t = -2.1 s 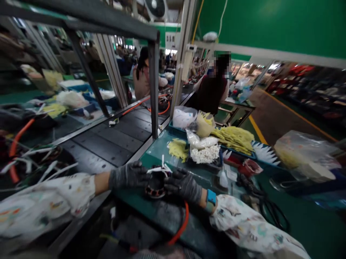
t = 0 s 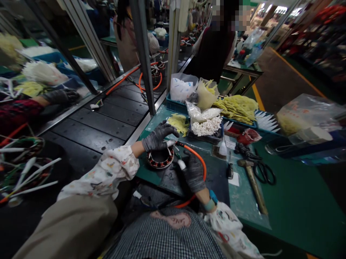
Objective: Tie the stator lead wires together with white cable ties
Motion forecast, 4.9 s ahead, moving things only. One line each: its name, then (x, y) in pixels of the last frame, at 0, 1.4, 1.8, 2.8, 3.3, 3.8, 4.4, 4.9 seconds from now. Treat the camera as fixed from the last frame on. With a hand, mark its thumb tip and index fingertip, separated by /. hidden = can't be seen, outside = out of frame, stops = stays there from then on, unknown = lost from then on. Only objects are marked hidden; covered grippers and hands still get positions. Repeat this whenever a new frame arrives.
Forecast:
stator with orange cable and white-sleeved leads: (160, 156) (159, 155) (158, 156) (162, 155) (164, 155) (160, 155) (162, 162) (163, 168)
curved yellow insulation piece: hidden hidden hidden (159, 118) (167, 163) hidden hidden hidden
left hand: (176, 144)/(176, 140) (148, 141)/(154, 142) (176, 126)/(170, 124) (158, 121)/(160, 120) (162, 171)/(167, 162) (154, 167)/(154, 168) (160, 180)/(168, 152) (160, 185)/(166, 155)
right hand: (179, 159)/(180, 154) (175, 144)/(171, 145) (163, 159)/(162, 151) unknown

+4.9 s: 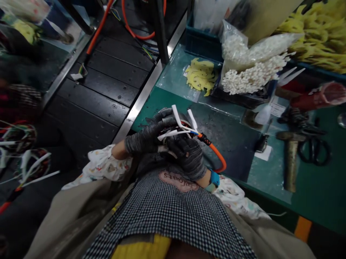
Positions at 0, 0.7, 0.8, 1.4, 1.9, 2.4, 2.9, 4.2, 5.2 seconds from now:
stator with orange cable and white-sleeved leads: (176, 134) (178, 133) (178, 134) (183, 134) (194, 129) (196, 127) (178, 117) stops
white cable tie: hidden hidden hidden hidden hidden hidden hidden (205, 129) (189, 115)
left hand: (172, 150)/(180, 119) (174, 144)/(182, 122) (175, 144)/(185, 121) (178, 147)/(184, 124) (192, 141)/(195, 119) (192, 139)/(198, 115) (173, 119)/(175, 101) (181, 128)/(181, 125) (185, 128)/(186, 125)
right hand: (171, 147)/(164, 141) (185, 150)/(176, 146) (186, 146)/(179, 139) (185, 143)/(185, 132) (199, 141)/(197, 136) (196, 138)/(197, 130) (188, 112)/(182, 111) (249, 114)/(244, 115) (183, 114)/(183, 116)

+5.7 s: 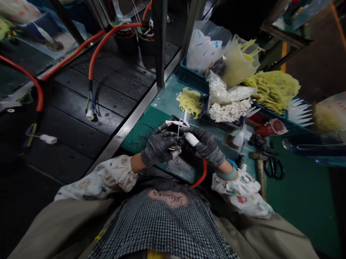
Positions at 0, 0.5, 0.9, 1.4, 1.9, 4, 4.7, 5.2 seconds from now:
white cable tie: (178, 132) hidden hidden hidden hidden (197, 124) stops
white cable tie: hidden hidden hidden hidden hidden (188, 149) (184, 154) (181, 160)
left hand: (179, 147)/(180, 143) (179, 148)/(179, 144) (178, 147)/(176, 145) (180, 147)/(180, 142) (163, 143)/(174, 143) (172, 148)/(170, 143) (173, 149)/(173, 142) (171, 149)/(174, 141)
right hand: (182, 135)/(177, 133) (178, 139)/(177, 138) (179, 141)/(177, 139) (176, 152)/(170, 156) (178, 134)/(182, 123) (211, 150)/(206, 148) unknown

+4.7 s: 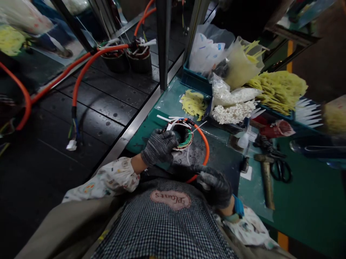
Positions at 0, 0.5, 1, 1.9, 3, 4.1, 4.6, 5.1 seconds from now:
white cable tie: (188, 155) (185, 162) (185, 161) (182, 159) (181, 148) (180, 148) (181, 143) (182, 153)
left hand: (177, 151)/(177, 143) (175, 150)/(177, 143) (175, 150)/(177, 142) (175, 151)/(175, 143) (177, 148)/(175, 145) (180, 149)/(177, 144) (178, 147)/(178, 145) (165, 127)/(171, 123)

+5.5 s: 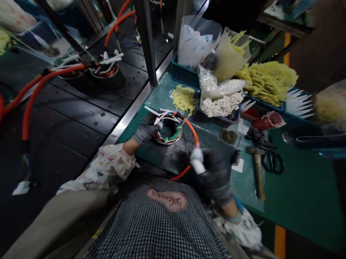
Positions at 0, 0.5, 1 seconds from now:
stator with orange cable and white-sleeved leads: (168, 129) (166, 148) (169, 150)
small white glue bottle: (197, 155) (181, 167) (184, 165)
white cable tie: (188, 117) (192, 161) (192, 159)
white cable tie: (170, 159) (171, 176) (173, 176)
left hand: (168, 124)/(167, 114) (156, 157)/(165, 139) (163, 153)/(171, 142)
right hand: (197, 158)/(198, 153) (177, 168)/(177, 156) (175, 164)/(181, 156)

